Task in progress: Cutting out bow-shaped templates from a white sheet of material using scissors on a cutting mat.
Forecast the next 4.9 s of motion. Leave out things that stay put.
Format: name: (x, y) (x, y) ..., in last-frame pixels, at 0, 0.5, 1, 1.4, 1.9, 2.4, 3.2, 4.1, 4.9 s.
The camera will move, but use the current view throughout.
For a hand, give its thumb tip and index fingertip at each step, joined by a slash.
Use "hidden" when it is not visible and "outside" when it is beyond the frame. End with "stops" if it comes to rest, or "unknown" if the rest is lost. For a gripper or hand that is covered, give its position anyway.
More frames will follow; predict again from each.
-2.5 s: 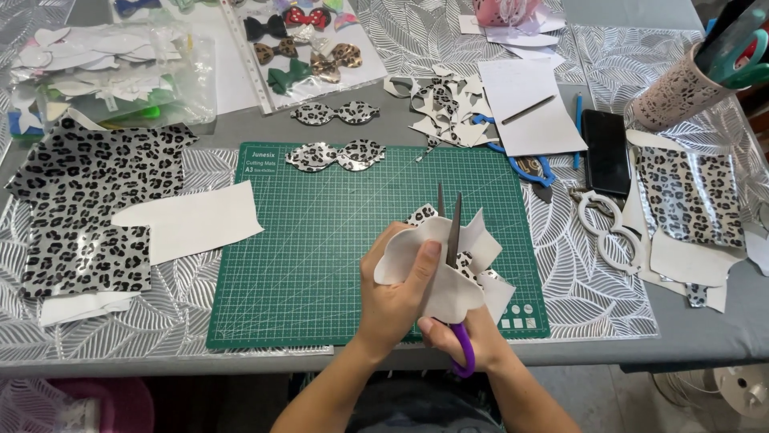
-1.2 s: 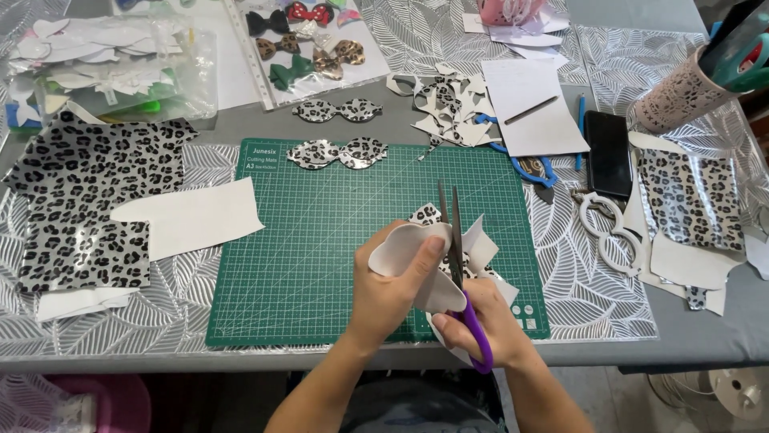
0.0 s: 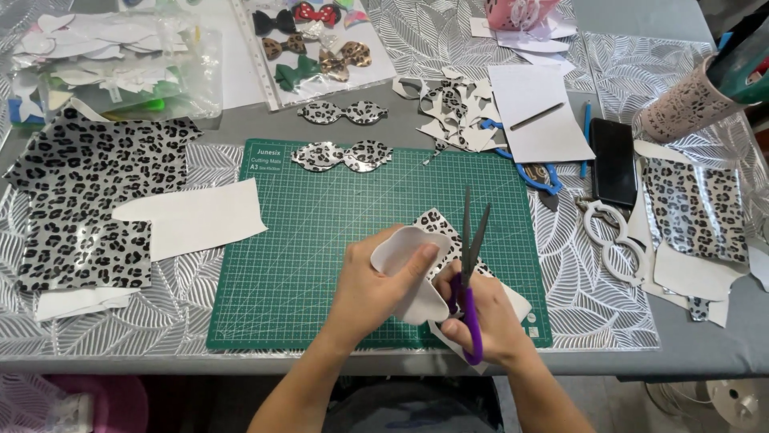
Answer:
purple-handled scissors: (466, 286) (458, 283) (461, 284) (463, 287) (462, 289) (463, 289) (473, 293) (521, 265) (586, 280)
wide leopard-print bow cutout: (411, 272) (420, 273) (420, 275) (423, 259) (427, 263) (427, 263) (421, 256) (315, 200) (332, 201)
left hand: (434, 249)/(431, 256) (446, 258)/(440, 261) (448, 260)/(442, 265) (454, 249)/(450, 251) (457, 252)/(458, 250) (457, 252)/(457, 252) (454, 257)/(445, 266) (346, 219)/(338, 172) (434, 311)/(434, 240)
right hand: (445, 322)/(449, 305) (431, 328)/(438, 301) (437, 329)/(442, 308) (437, 333)/(420, 281) (437, 336)/(436, 315) (437, 333)/(435, 318) (456, 343)/(469, 333) (497, 288)/(499, 298) (531, 285)/(536, 284)

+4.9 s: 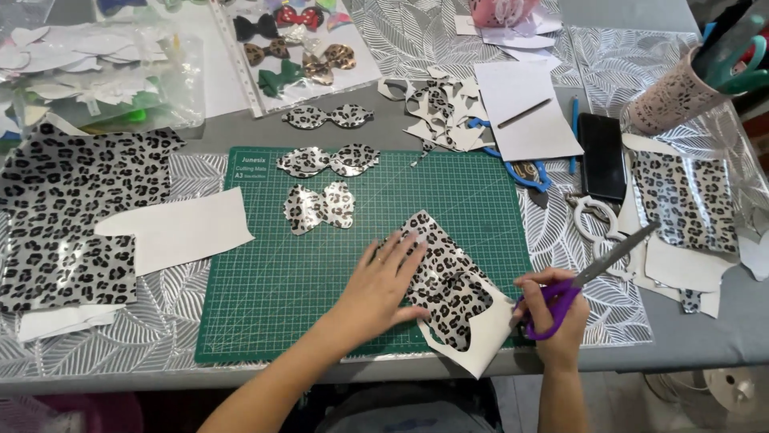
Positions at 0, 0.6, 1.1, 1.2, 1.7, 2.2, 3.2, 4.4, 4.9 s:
purple-handled scissors: (580, 280) (551, 285) (563, 291) (530, 319) (530, 294) (528, 270) (481, 319) (485, 330) (489, 331)
leopard-print sheet with white backing: (452, 289) (464, 298) (457, 279) (456, 271) (468, 295) (493, 306) (492, 268) (499, 278) (494, 284)
left hand: (429, 316)/(426, 244) (468, 333)/(450, 291) (418, 254)/(394, 252) (407, 251)/(396, 247) (420, 354)/(428, 362) (456, 298)/(434, 263) (438, 278)/(417, 250) (439, 290)/(417, 252) (440, 299)/(417, 258)
right hand: (525, 286)/(531, 285) (508, 311)/(525, 308) (521, 314)/(520, 311) (506, 340)/(505, 341) (488, 320)/(479, 274) (495, 309)/(473, 266) (473, 360)/(456, 354) (469, 367)/(471, 368) (474, 368)/(469, 363)

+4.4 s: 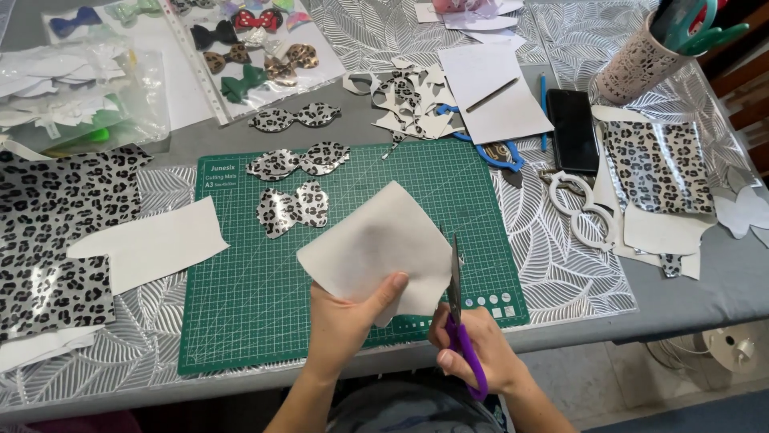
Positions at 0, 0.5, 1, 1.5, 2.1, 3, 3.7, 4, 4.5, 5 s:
purple-handled scissors: (455, 313) (458, 313) (464, 319) (470, 323) (469, 321) (454, 306) (455, 309) (460, 312) (464, 313) (466, 313)
leopard-print sheet with white backing: (380, 253) (383, 255) (383, 258) (384, 260) (387, 259) (389, 266) (385, 263) (385, 261) (392, 264) (390, 265)
left hand: (403, 278)/(382, 242) (405, 286)/(382, 248) (401, 289)/(381, 243) (402, 293)/(384, 244) (408, 286)/(387, 240) (416, 290)/(400, 270) (410, 288)/(386, 254) (408, 289)/(384, 251) (412, 295)/(390, 245) (407, 297)/(394, 247)
right hand: (438, 351)/(447, 352) (443, 351)/(443, 347) (451, 363)/(462, 354) (460, 368)/(478, 358) (457, 365)/(479, 358) (440, 347)/(428, 343) (439, 349)/(444, 352) (443, 349)/(455, 355) (454, 357)/(454, 348) (455, 357)/(464, 352)

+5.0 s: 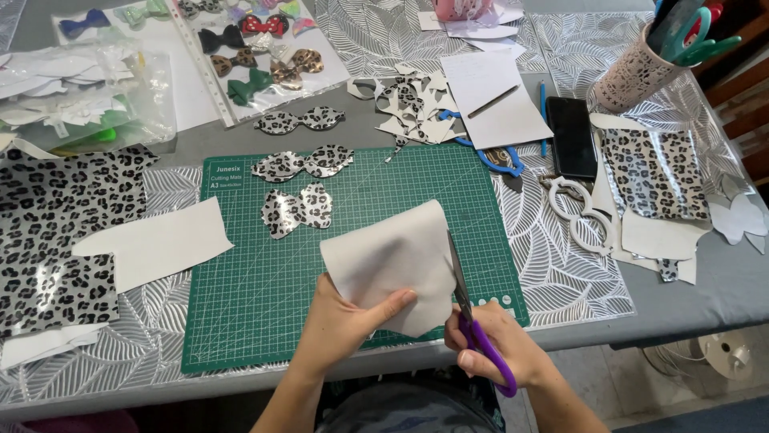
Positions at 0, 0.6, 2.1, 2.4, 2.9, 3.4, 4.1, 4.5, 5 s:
purple-handled scissors: (467, 313) (471, 319) (464, 321) (461, 317) (460, 317) (460, 316) (462, 317) (464, 321) (472, 328)
leopard-print sheet with white backing: (393, 265) (401, 276) (412, 272) (410, 273) (408, 273) (406, 274) (409, 277) stops
left hand: (410, 296)/(396, 247) (413, 306)/(408, 262) (426, 298)/(414, 284) (424, 297)/(415, 282) (420, 296)/(413, 278) (415, 295)/(412, 271) (415, 302)/(413, 272) (410, 303)/(412, 277) (404, 305)/(412, 269)
right hand: (456, 355)/(465, 351) (475, 375)/(475, 358) (462, 363)/(453, 359) (451, 362)/(436, 354) (442, 355)/(440, 354) (447, 356)/(449, 358) (450, 359)/(448, 363) (456, 366)/(466, 362) (468, 377)/(485, 369)

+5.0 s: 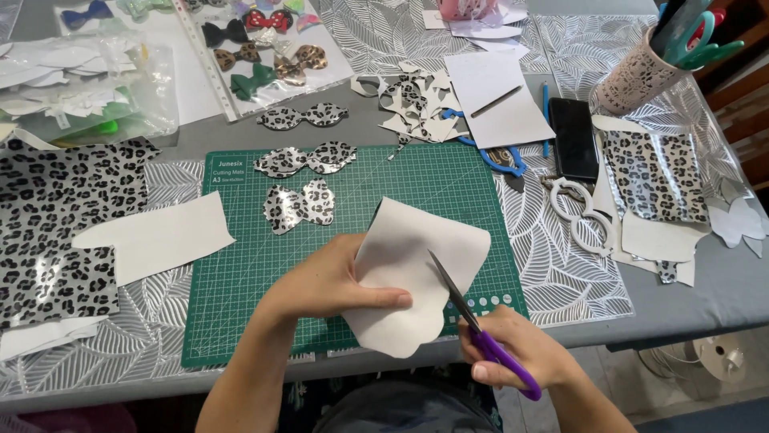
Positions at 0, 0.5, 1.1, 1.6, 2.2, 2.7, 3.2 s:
purple-handled scissors: (473, 325) (477, 330) (465, 294) (461, 302) (464, 312) stops
leopard-print sheet with white backing: (415, 272) (413, 271) (420, 220) (414, 222) (434, 233) (418, 237) (418, 234)
left hand: (406, 300)/(414, 265) (403, 298)/(424, 263) (308, 250)/(333, 205) (402, 267)/(402, 234) (387, 234)/(402, 218) (427, 254)/(408, 203) (432, 251)/(412, 217)
right hand: (469, 372)/(485, 365) (481, 378)/(498, 368) (445, 325)/(451, 334) (444, 338)/(452, 346) (443, 343)/(459, 349) (437, 339)/(460, 338) (437, 339)/(462, 334)

